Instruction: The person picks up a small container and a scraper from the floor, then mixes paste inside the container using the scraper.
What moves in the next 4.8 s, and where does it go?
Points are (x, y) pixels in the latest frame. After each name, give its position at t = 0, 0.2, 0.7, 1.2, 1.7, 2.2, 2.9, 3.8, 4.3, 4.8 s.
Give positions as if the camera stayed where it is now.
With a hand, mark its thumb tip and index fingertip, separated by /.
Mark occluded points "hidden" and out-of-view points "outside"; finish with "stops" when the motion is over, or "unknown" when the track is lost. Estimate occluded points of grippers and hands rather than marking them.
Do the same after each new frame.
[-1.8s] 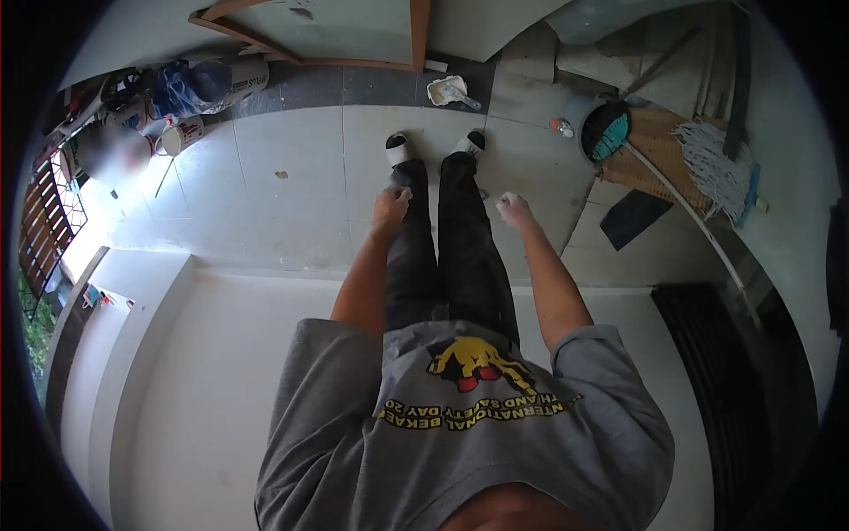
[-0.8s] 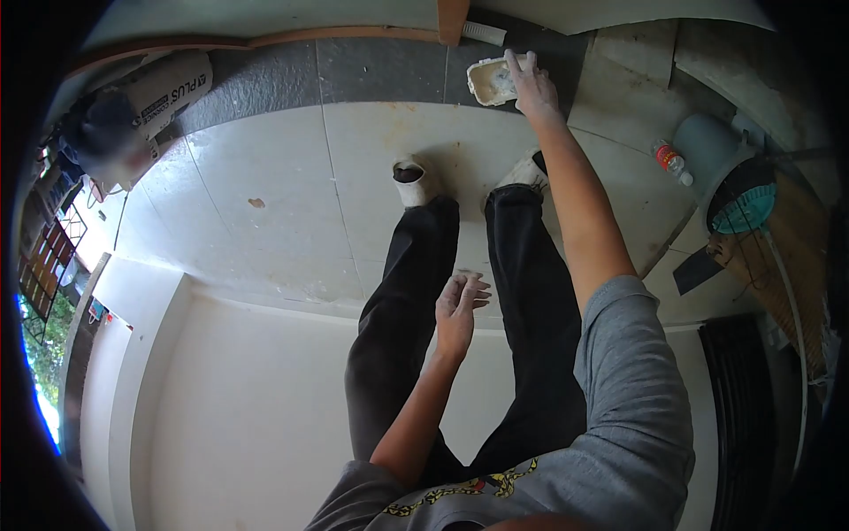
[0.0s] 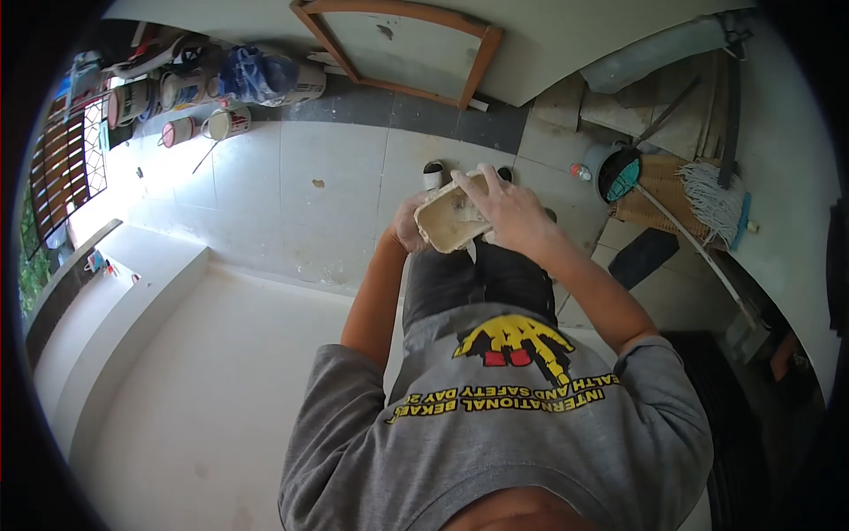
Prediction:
small rectangular paste container: (454, 215) (410, 246) (302, 297) (273, 312) (281, 277) (307, 214) (344, 190) (363, 218) (347, 229) (354, 204)
gray-handled metal scraper: (479, 212) (470, 243) (339, 368) (302, 366) (286, 336) (302, 280) (345, 212) (377, 234) (349, 242) (384, 224)
left hand: (430, 192)/(460, 192) (374, 215)/(420, 199) (286, 246)/(320, 206) (260, 243)/(297, 215) (267, 215)/(299, 192) (294, 175)/(322, 153) (329, 182)/(342, 157) (345, 206)/(356, 176) (336, 213)/(344, 179) (332, 183)/(349, 151)
right hand: (493, 231)/(462, 169) (502, 247)/(507, 169) (360, 353)/(363, 318) (304, 344)/(307, 324) (288, 319)/(290, 301) (299, 273)/(302, 251) (344, 218)/(343, 204) (369, 240)/(372, 228) (341, 252)/(344, 237) (360, 222)/(368, 211)

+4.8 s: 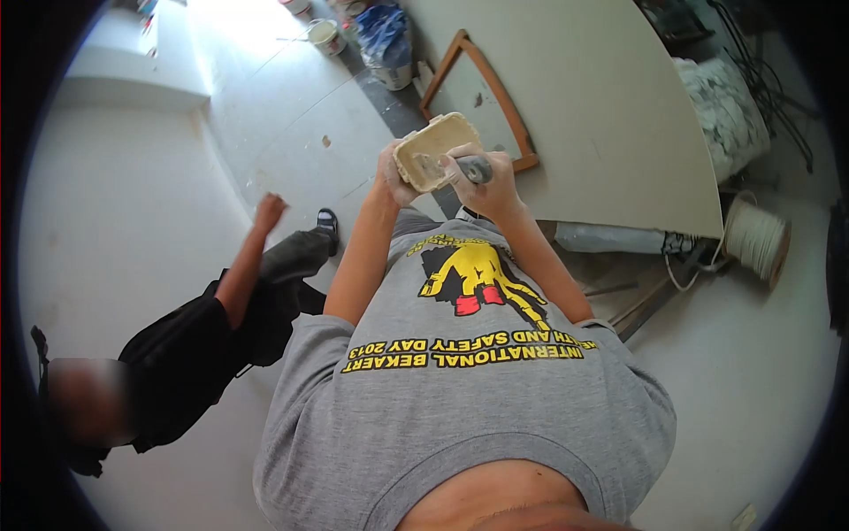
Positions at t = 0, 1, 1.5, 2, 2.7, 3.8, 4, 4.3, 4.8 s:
small rectangular paste container: (436, 151) (553, 202) (560, 198) (574, 195) (549, 175) (517, 164) (513, 164) (493, 160) (471, 136)
gray-handled metal scraper: (456, 166) (574, 239) (601, 247) (630, 236) (607, 211) (522, 190) (501, 194) (501, 185) (484, 165)
left hand: (413, 136)/(437, 133) (557, 172)/(571, 190) (559, 170)/(575, 189) (568, 165)/(586, 181) (542, 152)/(564, 163) (504, 138)/(531, 156) (500, 136)/(527, 153) (482, 133)/(508, 149) (459, 110)/(487, 126)
right hand: (441, 158)/(447, 158) (577, 228)/(574, 229) (598, 244)/(603, 239) (628, 233)/(630, 228) (616, 202)/(608, 206) (513, 195)/(526, 187) (501, 189)/(511, 187) (492, 181)/(506, 176) (485, 164)/(495, 161)

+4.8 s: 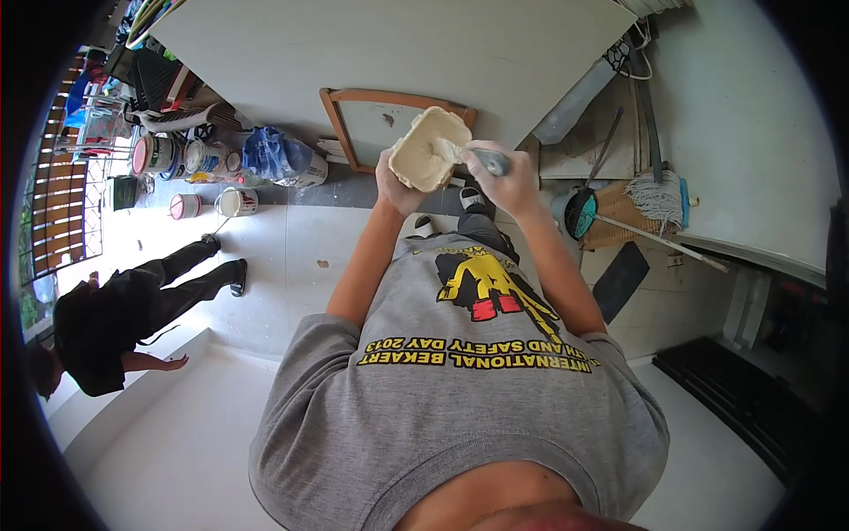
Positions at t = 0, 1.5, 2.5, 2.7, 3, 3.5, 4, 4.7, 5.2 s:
small rectangular paste container: (430, 149) (400, 155) (398, 143) (409, 139) (425, 129) (455, 116) (474, 111) (488, 123) (489, 192)
gray-handled metal scraper: (470, 157) (444, 151) (439, 121) (451, 114) (469, 108) (514, 108) (529, 105) (544, 132) (551, 205)
left hand: (402, 142)/(431, 131) (371, 154)/(390, 136) (373, 152)/(384, 127) (384, 149)/(394, 126) (398, 141)/(411, 121) (434, 127)/(441, 103) (450, 118)/(461, 95) (464, 131)/(479, 109) (464, 211)/(471, 180)
right hand: (470, 155)/(472, 146) (439, 142)/(437, 144) (442, 125)/(433, 116) (452, 118)/(442, 108) (469, 115)/(457, 110) (515, 115)/(506, 104) (534, 118)/(529, 104) (546, 141)/(542, 128) (553, 212)/(549, 201)

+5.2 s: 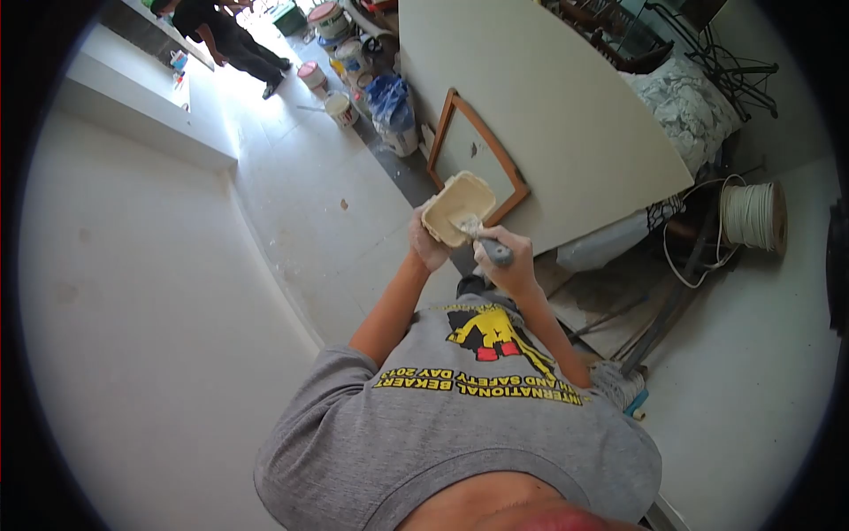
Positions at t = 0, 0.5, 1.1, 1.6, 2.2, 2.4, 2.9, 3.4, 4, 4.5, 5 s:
small rectangular paste container: (459, 208) (421, 267) (418, 278) (387, 276) (388, 273) (388, 272) (387, 266) (385, 266) (381, 267) (374, 254) (368, 263)
gray-handled metal scraper: (483, 239) (437, 316) (436, 307) (417, 287) (424, 290) (423, 287) (423, 274) (423, 273) (421, 264) (390, 230) (364, 240)
left hand: (430, 200)/(456, 190) (388, 266)/(412, 248) (385, 277)/(413, 259) (362, 282)/(386, 264) (362, 282)/(384, 263) (363, 281)/(383, 261) (361, 279)/(384, 252) (359, 280)/(379, 255) (358, 289)/(375, 260) (352, 284)/(365, 248) (347, 287)/(358, 254)
right hand: (480, 246)/(483, 234) (438, 323)/(437, 312) (432, 316)/(431, 301) (435, 390)/(422, 374) (483, 312)/(484, 286) (444, 324)/(444, 297) (467, 249)/(476, 261) (466, 281)/(462, 293) (451, 264)/(425, 227) (390, 238)/(384, 224) (355, 242)/(359, 234)

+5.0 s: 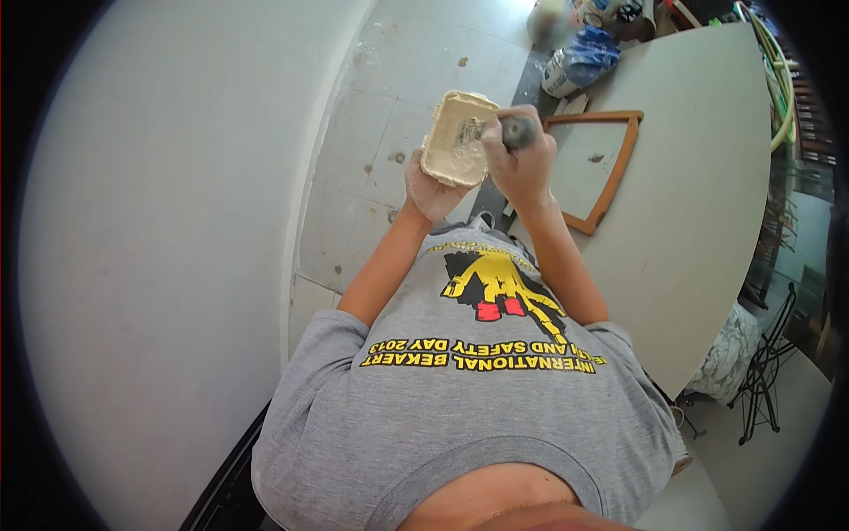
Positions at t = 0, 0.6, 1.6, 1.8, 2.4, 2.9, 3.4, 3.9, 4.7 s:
small rectangular paste container: (462, 138) (432, 116) (363, 110) (345, 107) (305, 103) (285, 116) (274, 121) (268, 117) (256, 127)
gray-handled metal scraper: (496, 130) (448, 105) (355, 98) (338, 97) (291, 75) (267, 92) (254, 104) (248, 107) (238, 123)
left hand: (420, 136)/(462, 120) (393, 121)/(431, 98) (339, 128)/(357, 100) (322, 130)/(337, 100) (289, 126)/(296, 97) (270, 136)/(280, 107) (261, 142)/(270, 114) (253, 138)/(262, 110) (237, 149)/(248, 117)
right hand: (486, 122)/(498, 119) (444, 95)/(452, 95) (345, 91)/(354, 91) (328, 91)/(336, 89) (282, 73)/(288, 66) (259, 89)/(265, 84) (245, 101)/(252, 97) (241, 101)/(246, 97) (231, 129)/(237, 119)

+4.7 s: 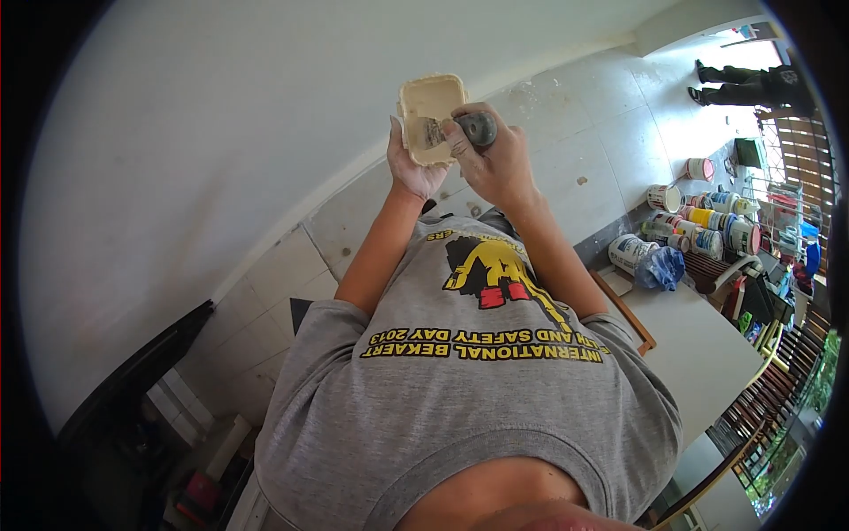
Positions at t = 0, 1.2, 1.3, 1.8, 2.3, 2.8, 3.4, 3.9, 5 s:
small rectangular paste container: (434, 119) (420, 129) (420, 128) (419, 128) (419, 122) (418, 120) (419, 118) (410, 117) (409, 113)
gray-handled metal scraper: (455, 130) (427, 109) (421, 108) (432, 112) (430, 102) (431, 85) (423, 91) (424, 105) (416, 102)
left hand: (392, 116)/(434, 98) (391, 128)/(415, 110) (390, 127)/(415, 110) (393, 127)/(417, 109) (386, 122)/(413, 103) (384, 118)/(410, 101) (386, 117)/(411, 99) (383, 118)/(408, 99) (381, 114)/(404, 97)
right hand: (444, 129)/(454, 120) (420, 96)/(428, 99) (416, 93)/(424, 96) (424, 96)/(432, 101) (422, 86)/(431, 92) (421, 68)/(431, 78) (414, 73)/(425, 82) (418, 92)/(427, 98) (406, 88)/(415, 96)

